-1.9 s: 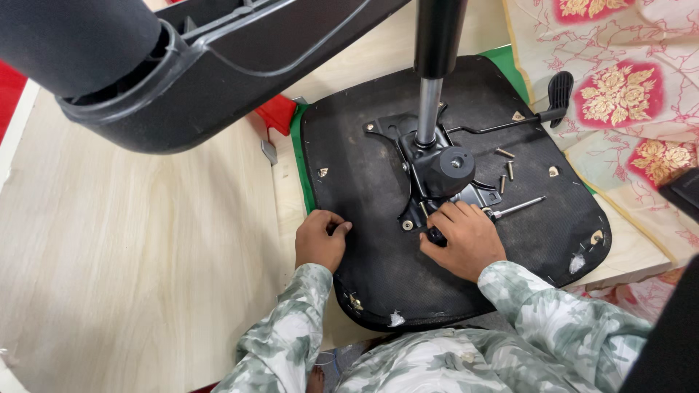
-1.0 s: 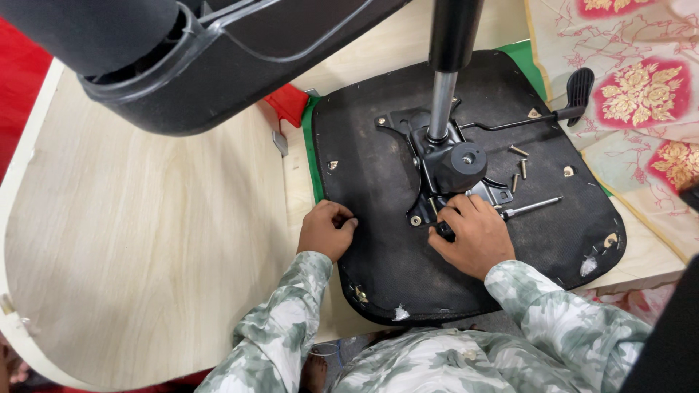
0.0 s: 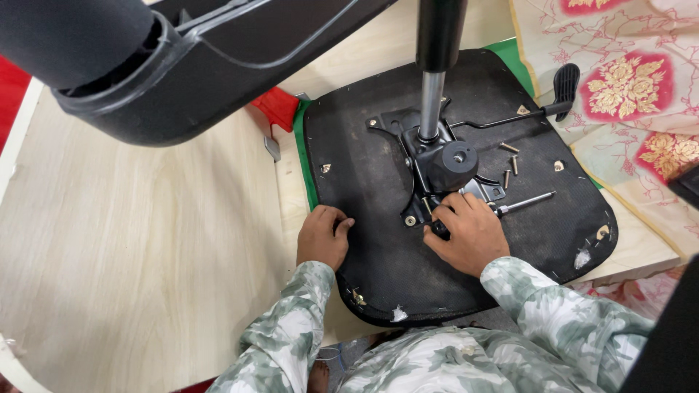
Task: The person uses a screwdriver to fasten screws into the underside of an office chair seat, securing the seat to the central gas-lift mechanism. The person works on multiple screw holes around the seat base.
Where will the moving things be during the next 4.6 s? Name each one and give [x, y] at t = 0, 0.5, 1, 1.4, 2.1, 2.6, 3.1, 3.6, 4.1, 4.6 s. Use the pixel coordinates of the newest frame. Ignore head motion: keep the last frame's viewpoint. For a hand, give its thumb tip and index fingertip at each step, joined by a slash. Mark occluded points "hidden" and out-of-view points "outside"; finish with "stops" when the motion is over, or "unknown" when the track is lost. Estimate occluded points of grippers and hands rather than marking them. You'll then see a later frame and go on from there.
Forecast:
left hand: [350, 220]/[343, 221] [340, 229]/[345, 219] [357, 224]/[342, 229] [348, 231]/[345, 227] [341, 235]/[345, 227] [345, 229]/[344, 227] [354, 225]/[345, 226] [344, 238]/[346, 233] [349, 233]/[345, 234] [350, 228]/[346, 230]

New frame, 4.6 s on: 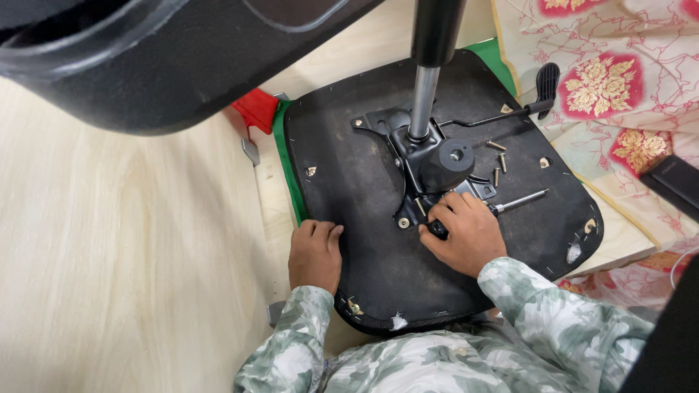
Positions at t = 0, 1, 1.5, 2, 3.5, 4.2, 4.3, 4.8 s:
left hand: [339, 228]/[334, 230] [337, 231]/[328, 236] [336, 219]/[326, 233] [336, 236]/[328, 226] [335, 227]/[327, 220] [335, 219]/[327, 224] [332, 219]/[325, 220] [372, 213]/[362, 203]

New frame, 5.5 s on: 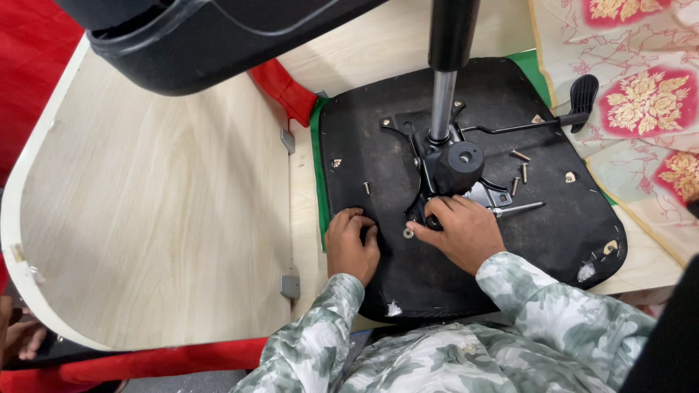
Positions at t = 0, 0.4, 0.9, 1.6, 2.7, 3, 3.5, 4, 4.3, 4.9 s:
black-handled screwdriver: [487, 213] [382, 138] [335, 144] [336, 139] [325, 146] [321, 140] stops
left hand: [372, 230]/[370, 226] [341, 190]/[345, 186] [352, 182]/[346, 171] [350, 178]/[349, 169] [350, 172]/[348, 166] [349, 180]/[347, 171] [346, 174]/[345, 167] [349, 173]/[345, 167] stops
right hand: [410, 229]/[433, 219] [369, 147]/[376, 125] [323, 109]/[326, 92] [323, 123]/[329, 103] [314, 138]/[322, 101] [309, 133]/[314, 100] [315, 128]/[317, 95] [298, 110]/[305, 106] [308, 98]/[306, 105] [320, 97]/[313, 115]

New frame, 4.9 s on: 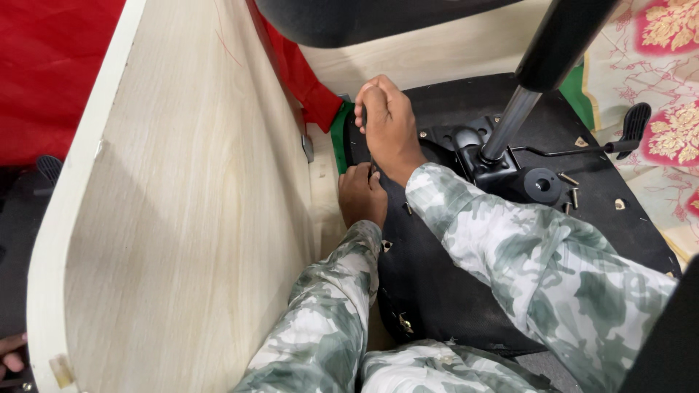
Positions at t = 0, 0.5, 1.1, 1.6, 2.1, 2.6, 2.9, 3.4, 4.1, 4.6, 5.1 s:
black-handled screwdriver: [368, 133] [371, 134] [383, 132] [373, 134] [359, 130] [362, 117] [361, 127] [363, 110] [366, 127] [363, 126] [364, 119]
right hand: [371, 87]/[359, 107] [366, 71]/[362, 94] [378, 71]/[382, 91] [370, 65]/[368, 102] [351, 82]/[351, 93] [343, 101]/[356, 116] [358, 73]/[351, 104] [336, 88]/[356, 105] [366, 83]/[360, 87] [351, 73]/[354, 80] [363, 68]/[350, 90]

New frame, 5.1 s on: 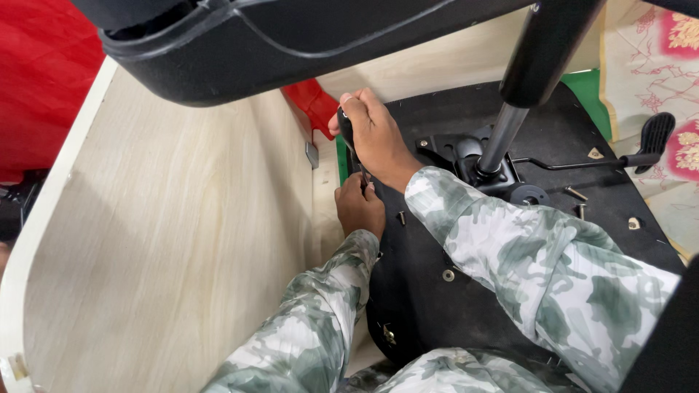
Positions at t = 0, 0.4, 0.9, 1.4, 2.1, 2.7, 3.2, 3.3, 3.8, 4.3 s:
black-handled screwdriver: [351, 142] [356, 143] [353, 149] [341, 140] [365, 143] [345, 136] [359, 125] [360, 135] [363, 147] [355, 145]
right hand: [347, 96]/[339, 115] [351, 85]/[342, 114] [336, 104]/[337, 113] [334, 108]/[330, 114] [358, 97]/[358, 111] [344, 95]/[334, 127] [340, 99]/[345, 118] [340, 107]/[352, 108] [347, 104]/[343, 116] [345, 104]/[340, 116]

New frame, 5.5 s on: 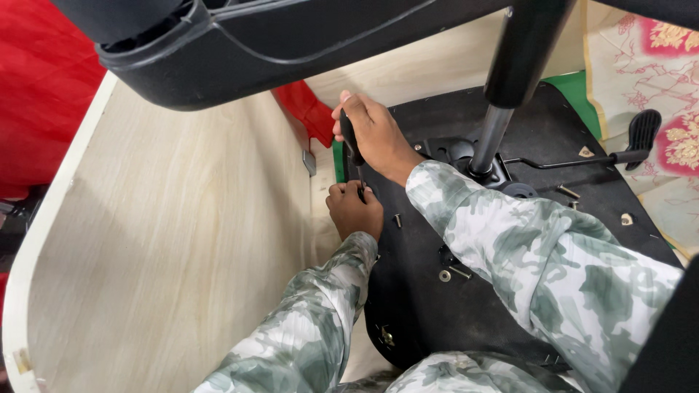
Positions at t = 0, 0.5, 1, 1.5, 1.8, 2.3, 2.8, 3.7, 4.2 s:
right hand: [346, 91]/[337, 120] [324, 105]/[335, 113] [353, 96]/[344, 109] [335, 97]/[325, 114] [341, 99]/[345, 112] [326, 114]/[324, 122] [345, 101]/[332, 118] [335, 99]/[325, 123] [329, 103]/[338, 110]

